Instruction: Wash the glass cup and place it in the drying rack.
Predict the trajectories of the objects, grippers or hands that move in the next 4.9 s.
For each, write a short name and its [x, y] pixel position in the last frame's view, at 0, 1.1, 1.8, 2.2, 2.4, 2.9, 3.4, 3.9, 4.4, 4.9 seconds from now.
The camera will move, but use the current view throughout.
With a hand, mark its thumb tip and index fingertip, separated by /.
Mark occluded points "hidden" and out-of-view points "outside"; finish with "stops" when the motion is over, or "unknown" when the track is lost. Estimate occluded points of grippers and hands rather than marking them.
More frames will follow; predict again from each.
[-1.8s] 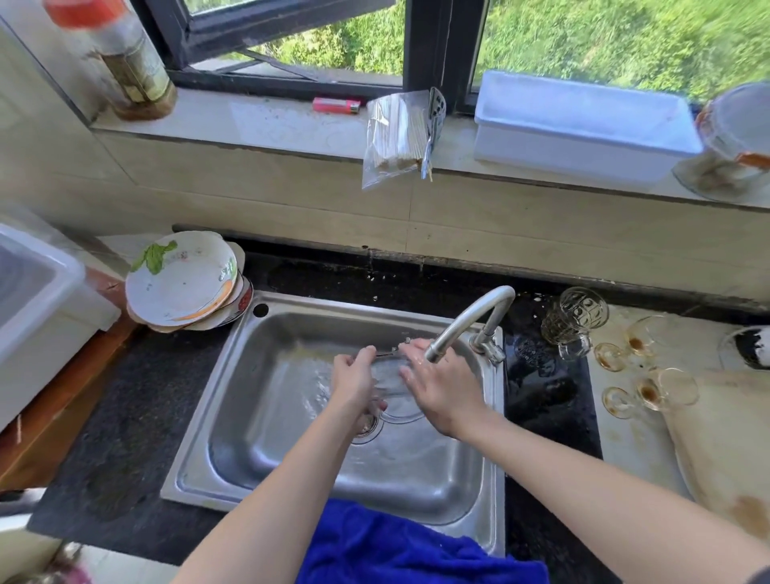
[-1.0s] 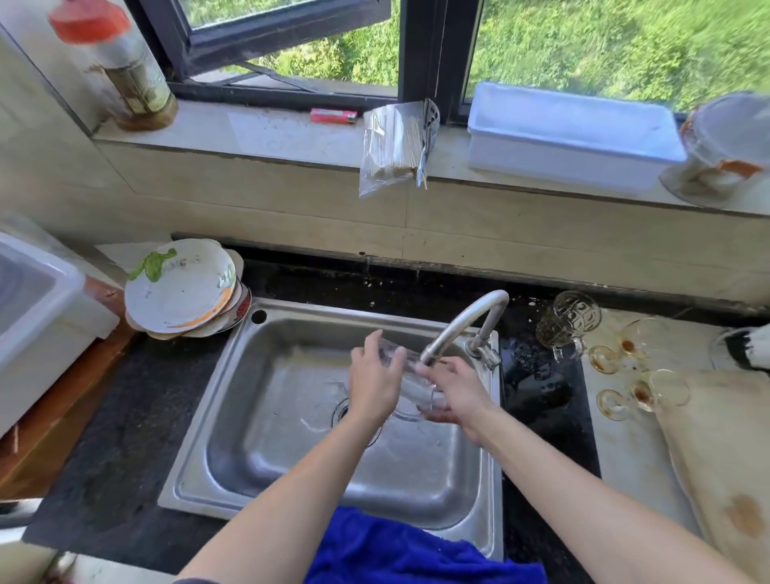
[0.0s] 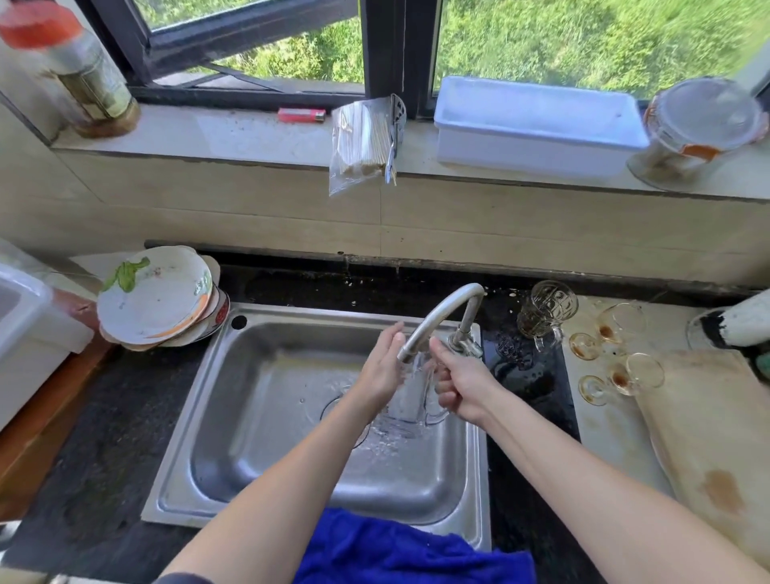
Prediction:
clear glass mug with handle: [407, 393] [397, 386] [399, 377] [386, 363] [401, 370] [407, 365] [425, 385] [419, 373] [403, 375] [390, 400]
left hand: [401, 331]/[412, 338] [368, 345]/[365, 364] [375, 377]/[381, 376] [354, 362]/[367, 346] [372, 367]/[392, 354] [384, 379]/[398, 357] [423, 352]/[423, 358] [400, 392]/[407, 385] [379, 421]/[379, 419] [367, 393]/[363, 403]
right hand: [426, 340]/[426, 354] [399, 361]/[402, 379] [414, 384]/[415, 358] [396, 366]/[400, 359] [433, 338]/[421, 334] [433, 361]/[425, 367] [449, 358]/[439, 371] [440, 364]/[431, 372] [432, 361]/[425, 351] [404, 359]/[404, 369]

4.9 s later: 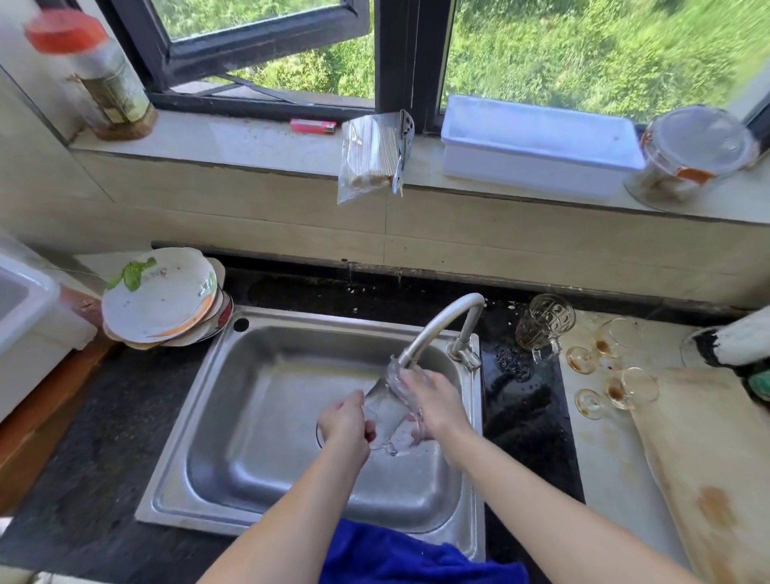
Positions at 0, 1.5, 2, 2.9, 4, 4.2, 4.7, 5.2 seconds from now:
clear glass mug with handle: [390, 406] [400, 377] [447, 387] outside hidden hidden hidden hidden
left hand: [367, 398]/[362, 408] [391, 378]/[395, 371] [393, 391]/[401, 393] outside unknown
right hand: [406, 364]/[404, 375] [438, 364]/[400, 405] [450, 378]/[471, 380] outside unknown

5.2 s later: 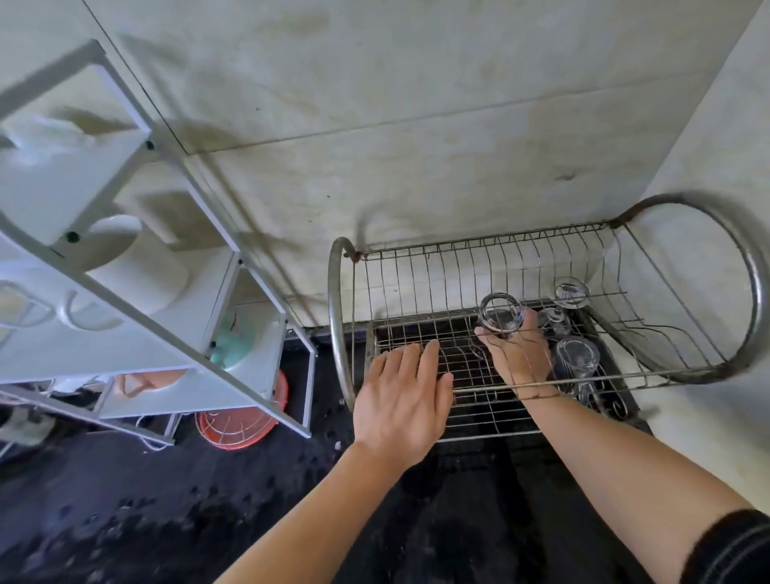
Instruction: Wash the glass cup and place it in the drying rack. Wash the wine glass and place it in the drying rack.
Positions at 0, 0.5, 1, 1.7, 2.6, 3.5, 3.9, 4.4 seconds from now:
left hand: [441, 372]/[427, 348] [434, 393]/[427, 377] outside outside outside outside outside outside
right hand: [477, 328]/[517, 315] [469, 387]/[486, 361] [202, 540]/[210, 532] outside outside outside outside outside

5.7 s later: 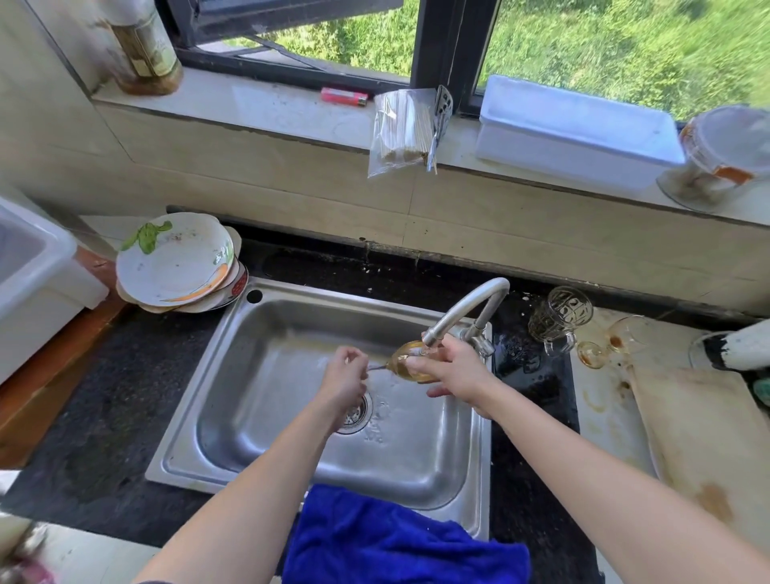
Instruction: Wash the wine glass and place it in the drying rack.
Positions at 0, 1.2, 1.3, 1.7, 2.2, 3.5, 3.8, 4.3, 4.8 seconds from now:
small stemmed wine glass: [403, 364] [412, 348] [414, 348] [405, 347] [397, 351] [396, 355] [385, 369] [393, 361] [395, 359]
left hand: [364, 360]/[365, 360] [378, 331]/[385, 329] [386, 332]/[395, 332] [382, 332]/[389, 335] [388, 339]/[384, 349] [374, 352]/[373, 355] [374, 368]/[372, 373] [379, 347]/[378, 357] [366, 362]/[368, 371]
right hand: [405, 361]/[413, 344] [427, 383]/[423, 376] [419, 380]/[414, 359] [414, 382]/[405, 365] [403, 378]/[401, 373] [389, 382]/[388, 382] [415, 394]/[404, 387] [396, 387]/[399, 387] [390, 381]/[395, 378]

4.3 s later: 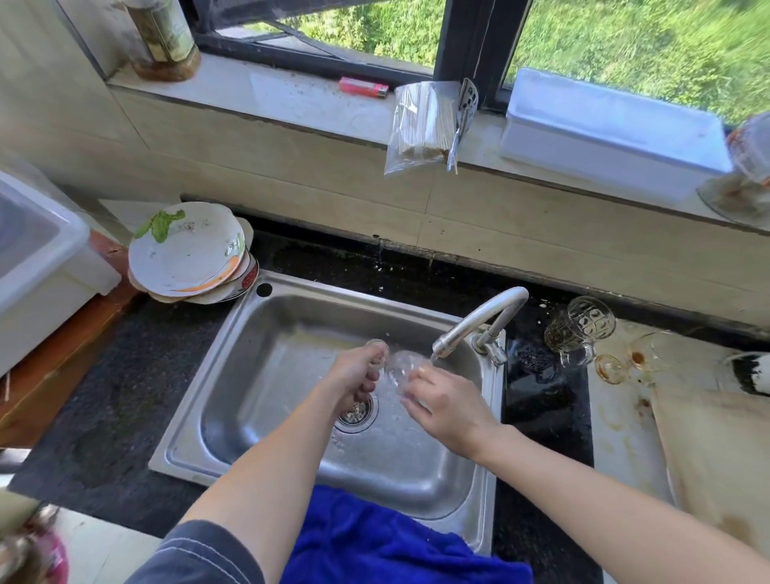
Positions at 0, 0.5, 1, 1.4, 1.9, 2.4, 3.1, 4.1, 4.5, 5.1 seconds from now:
small stemmed wine glass: [401, 371] [401, 368] [407, 368] [395, 365] [388, 371] [407, 370] [416, 362] [417, 368] [463, 368] [475, 387]
left hand: [387, 350]/[386, 360] [374, 365]/[374, 374] [375, 361]/[374, 374] [371, 356]/[365, 367] [371, 349]/[361, 358] [369, 378]/[365, 384] [380, 384]/[376, 391] [370, 359]/[367, 369] [446, 363]/[438, 360] [436, 367]/[443, 364]
right hand: [402, 395]/[406, 394] [396, 388]/[402, 384] [425, 344]/[431, 352] [408, 351]/[402, 372] [397, 353]/[399, 374] [447, 321]/[416, 335] [449, 317]/[448, 320] [423, 342]/[421, 352] [454, 389]/[462, 355] [468, 403]/[470, 364]

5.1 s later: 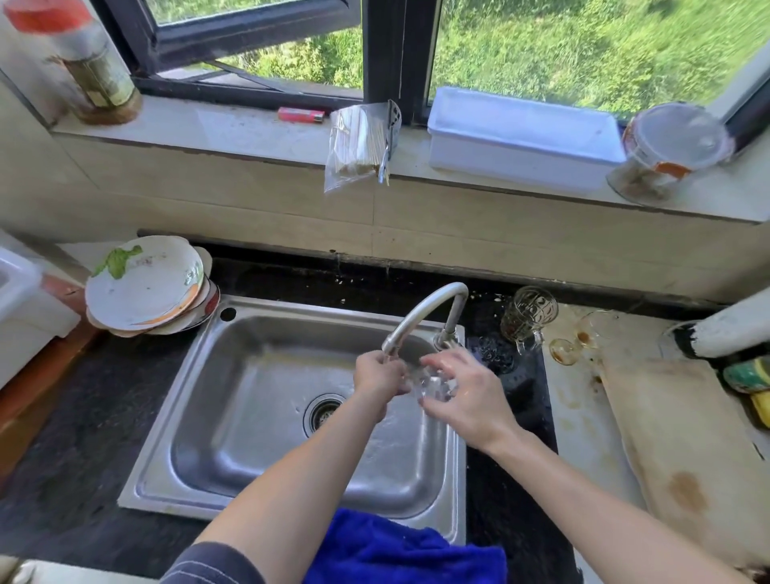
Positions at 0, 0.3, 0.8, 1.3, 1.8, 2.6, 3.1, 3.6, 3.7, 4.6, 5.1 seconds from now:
small stemmed wine glass: [430, 382] [429, 375] [428, 385] [407, 376] [382, 376] [505, 419] outside outside hidden hidden hidden
left hand: [396, 368]/[400, 364] [397, 364]/[403, 365] [415, 355]/[416, 346] [373, 344]/[381, 353] [327, 339]/[331, 345] [458, 378]/[450, 394] outside outside outside unknown
right hand: [420, 396]/[419, 359] [421, 393]/[421, 357] [436, 374]/[423, 391] [413, 368]/[417, 362] [368, 373]/[379, 392] [505, 392]/[494, 404] outside unknown

